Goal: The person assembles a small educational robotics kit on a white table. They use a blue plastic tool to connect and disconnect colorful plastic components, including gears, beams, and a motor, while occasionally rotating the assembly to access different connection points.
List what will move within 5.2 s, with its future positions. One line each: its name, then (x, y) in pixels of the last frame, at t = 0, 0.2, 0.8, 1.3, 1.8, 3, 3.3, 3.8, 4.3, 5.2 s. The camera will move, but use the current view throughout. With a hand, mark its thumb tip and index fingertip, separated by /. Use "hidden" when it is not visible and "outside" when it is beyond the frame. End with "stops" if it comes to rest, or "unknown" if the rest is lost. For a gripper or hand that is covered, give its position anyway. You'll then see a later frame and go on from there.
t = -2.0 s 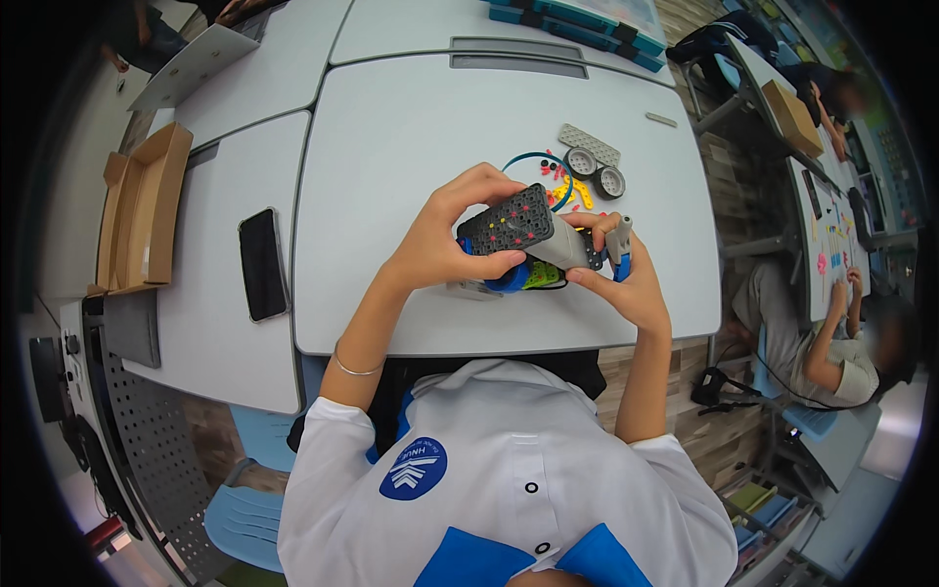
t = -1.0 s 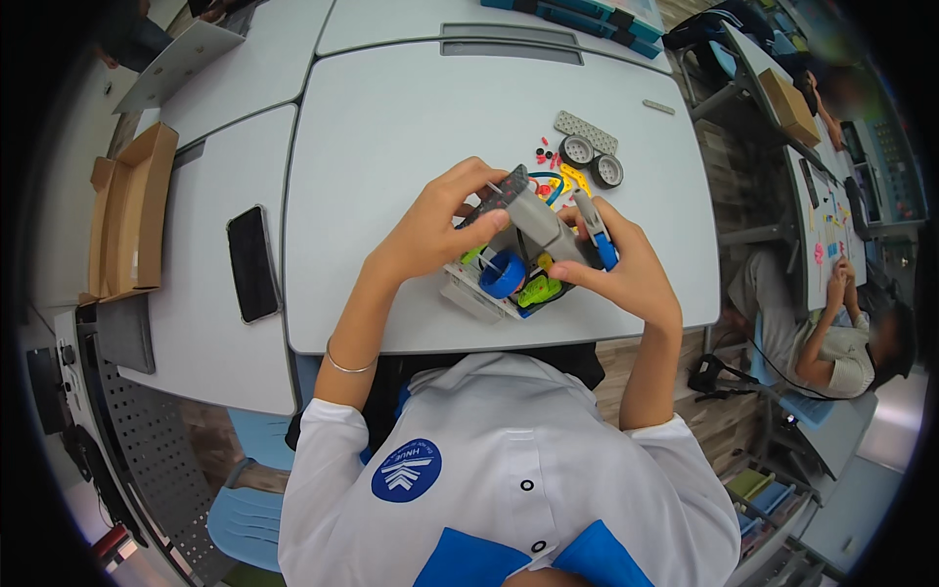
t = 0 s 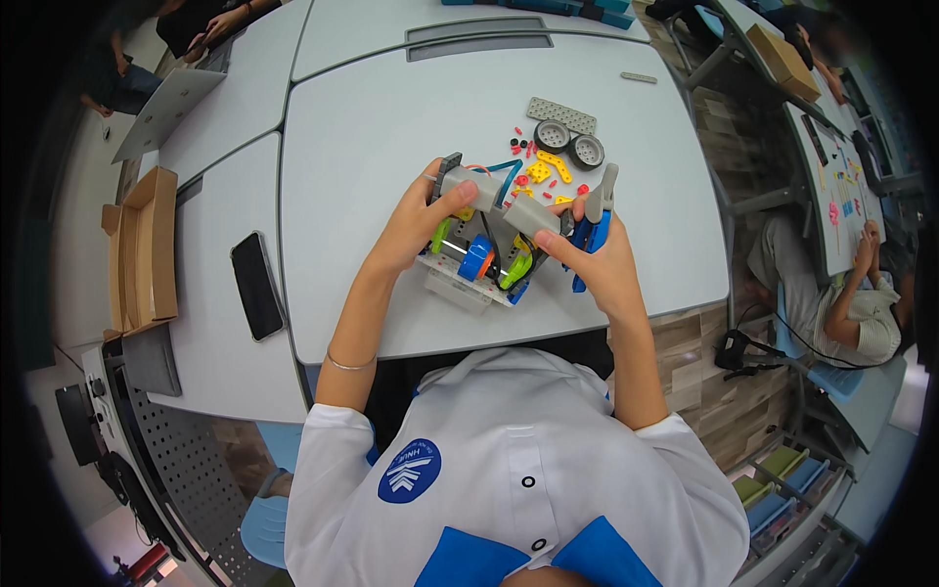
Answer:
robot kit main assembly: (489, 242) (490, 244) (496, 243) (513, 240) (506, 217) (539, 188) (537, 184) (532, 180) (523, 177) (517, 179)
blue-handled pliers: (596, 220) (593, 218) (591, 210) (597, 209) (615, 208) (594, 264) (638, 220) (612, 206) (622, 219) (622, 219)
gray battery box with blue brackets: (462, 288) (464, 288) (475, 289) (508, 296) (517, 273) (595, 187) (582, 178) (573, 171) (575, 172) (564, 169)
dark perforated plate with motor: (453, 181) (455, 182) (456, 192) (472, 210) (484, 190) (537, 230) (535, 225) (538, 224) hidden hidden
left hand: (476, 181)/(474, 175) (479, 183)/(475, 176) (472, 193)/(458, 182) (471, 224)/(477, 187) (472, 202)/(470, 166) (536, 249)/(553, 204) (538, 243)/(550, 196) (541, 241)/(548, 194) (546, 249)/(561, 211) (550, 242)/(566, 206)
right hand: (538, 237)/(575, 217) (537, 235)/(574, 216) (545, 219)/(567, 202) (560, 204)/(574, 203) (580, 198)/(594, 200) (578, 260)/(585, 236) (609, 219)/(641, 205) (600, 212)/(608, 206) (584, 218)/(570, 237) (576, 217)/(568, 246)

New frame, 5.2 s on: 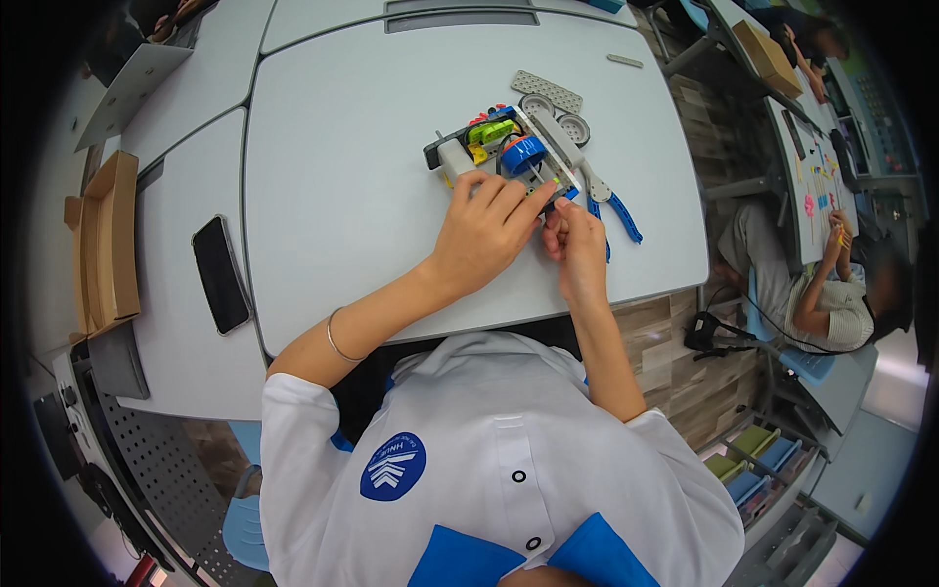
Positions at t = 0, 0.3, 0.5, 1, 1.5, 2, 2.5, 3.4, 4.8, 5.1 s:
gray battery box with blue brackets: (549, 147) (549, 144) (547, 143) (550, 145) (549, 142) (558, 147) (556, 145) (564, 143) (542, 177) (543, 171)
dark perforated plate with motor: hidden hidden hidden hidden hidden hidden hidden (530, 194) (473, 205) (474, 204)
left hand: (532, 221)/(552, 184) (532, 218)/(550, 182) (532, 219)/(550, 184) (530, 220)/(550, 186) (528, 214)/(549, 178) (527, 218)/(548, 186) (525, 216)/(547, 184) (509, 208)/(537, 183) (500, 120)/(486, 106) (499, 120)/(487, 105)
right hand: (559, 196)/(550, 225) (567, 196)/(553, 214) (572, 190)/(555, 198) (573, 185)/(552, 193) (566, 186)/(548, 193) (567, 190)/(549, 192) (572, 188)/(554, 191) (570, 188)/(549, 189) (518, 106)/(518, 103) (517, 102)/(520, 99)

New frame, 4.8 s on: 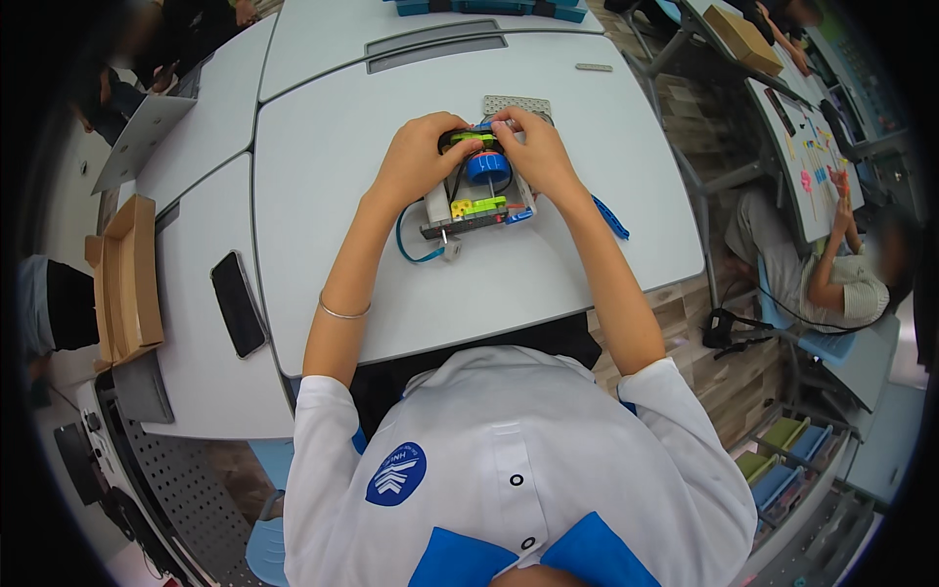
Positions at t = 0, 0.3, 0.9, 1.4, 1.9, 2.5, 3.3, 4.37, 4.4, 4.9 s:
robot kit main assembly: (472, 183) (471, 182) (471, 188) (452, 182) (410, 148) (390, 134) (409, 143) (466, 161) (466, 162) (458, 165)
gray battery box with blue brackets: (524, 191) (523, 185) (530, 169) (523, 173) (522, 174) (493, 189) (512, 160) stops
dark perforated plate with motor: (464, 225) (464, 224) (474, 237) (452, 230) (401, 186) (354, 163) (406, 152) (514, 201) (514, 201) (502, 209)
left hand: (477, 142)/(464, 131) (477, 142)/(465, 130) (472, 153)/(462, 138) (451, 143)/(447, 133) (405, 123)/(416, 105) (402, 132)/(411, 113) (402, 111)/(418, 112) (445, 114)/(427, 116) (446, 114)/(430, 115) (442, 114)/(456, 131)
right hand: (493, 127)/(496, 124) (493, 123)/(497, 120) (512, 116)/(510, 116) (511, 121)/(505, 127) (517, 124)/(501, 128) (494, 139)/(484, 141) (508, 145)/(504, 133) (497, 161)/(523, 128) (496, 163)/(523, 129) (500, 171)/(523, 152)

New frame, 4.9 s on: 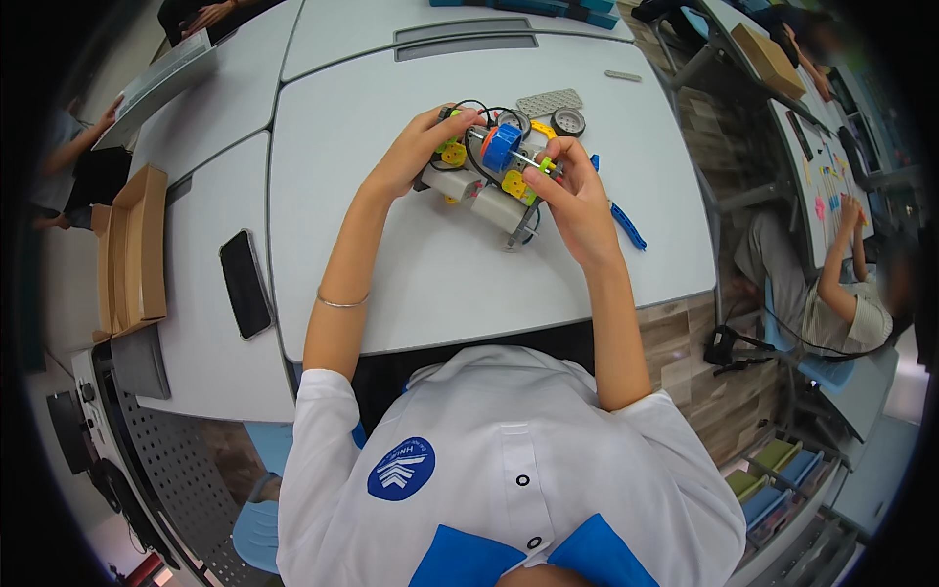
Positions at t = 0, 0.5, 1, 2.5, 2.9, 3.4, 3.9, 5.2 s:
robot kit main assembly: (484, 161) (476, 158) (464, 152) (458, 153) (456, 154) (439, 155) (426, 155) (406, 141)
dark perforated plate with motor: (525, 210) (531, 212) (557, 208) (571, 162) (585, 154) (607, 144) (596, 127) (539, 157)
left hand: (472, 109)/(484, 127) (463, 109)/(465, 119) (455, 100)/(452, 122) (455, 108)/(455, 122) (452, 108)/(454, 119) (441, 109)/(441, 124) (425, 108)/(421, 131) (512, 158)/(527, 138)
right hand: (527, 171)/(550, 155) (537, 168)/(541, 153) (570, 157)/(558, 153) (604, 119)/(582, 130) (619, 114)/(596, 124) (642, 112)/(625, 120) (636, 103)/(618, 109) (506, 172)/(523, 116)

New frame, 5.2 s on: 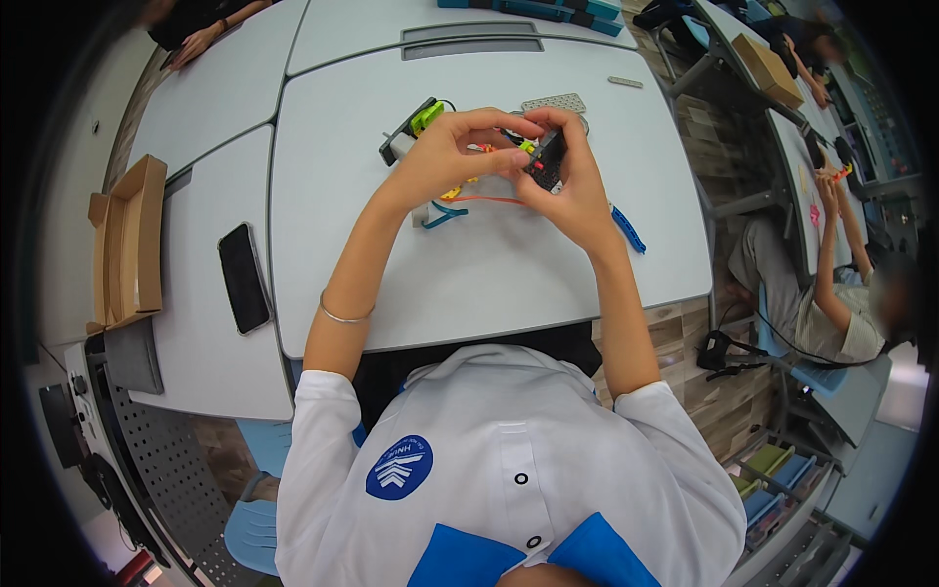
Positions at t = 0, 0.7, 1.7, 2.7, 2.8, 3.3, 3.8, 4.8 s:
dark perforated plate with motor: (546, 158) (537, 177) (537, 176) (537, 165) (536, 165) (545, 169) (565, 166) (488, 254)
small lime green plate: (528, 147) (530, 150) (527, 150) (527, 140) (525, 141) (506, 125) (487, 183) (505, 106)
left hand: (520, 158)/(535, 139) (525, 160)/(530, 150) (526, 149)/(530, 142) (533, 151)/(536, 136) (531, 150)/(532, 141) (518, 119)/(526, 135) (486, 179)/(495, 166) (501, 98)/(499, 91)
right hand: (513, 172)/(531, 118) (520, 177)/(534, 127) (514, 178)/(531, 118) (523, 174)/(535, 123) (518, 175)/(532, 126) (521, 167)/(541, 119) (546, 151)/(573, 109) (463, 272)/(466, 207)

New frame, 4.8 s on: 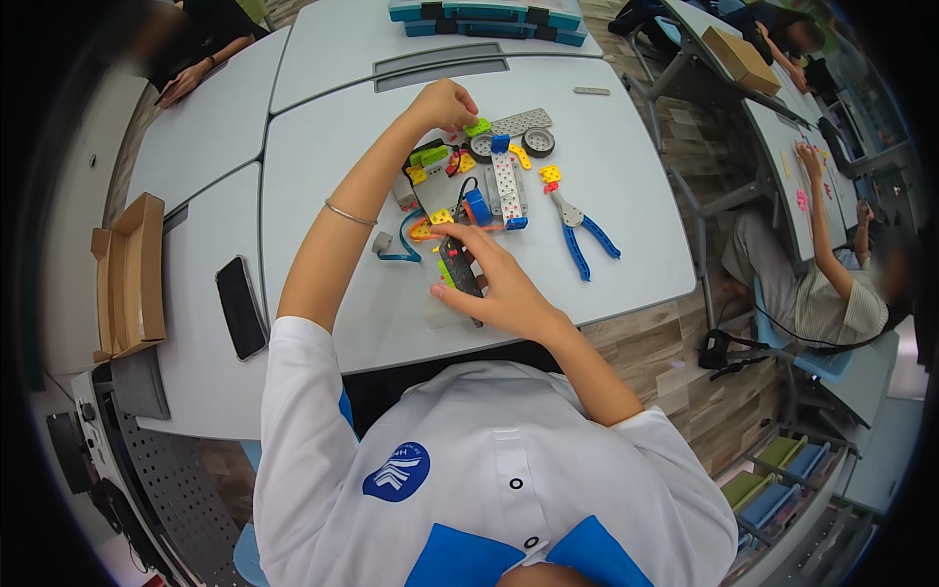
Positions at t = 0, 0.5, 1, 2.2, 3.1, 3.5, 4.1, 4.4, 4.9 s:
robot kit main assembly: (437, 179) (437, 179) (429, 191) (403, 210) stops
dark perforated plate with motor: (459, 273) (477, 268) (500, 254) (470, 268) (466, 270) (465, 272) (484, 259) (493, 249) (498, 246)
small lime green plate: (477, 128) (475, 125) (470, 127) hidden (467, 131) (465, 105) (452, 118) stops
gray wheel with black tire: (483, 147) (483, 147) (483, 147) (488, 139) (474, 99) stops
left hand: (472, 121)/(469, 114) (478, 130)/(466, 119) (451, 159)/(439, 137) (470, 155)/(488, 127) (476, 126)/(450, 118) (462, 118)/(440, 107) (455, 110)/(442, 112) (481, 240)/(480, 219) (491, 245)/(487, 238)
right hand: (435, 292)/(437, 230) (452, 279)/(457, 215) (477, 253)/(492, 190) (446, 288)/(451, 219) (440, 294)/(444, 225) (439, 296)/(444, 226) (456, 270)/(472, 199) (464, 263)/(483, 187) (476, 272)/(484, 189)

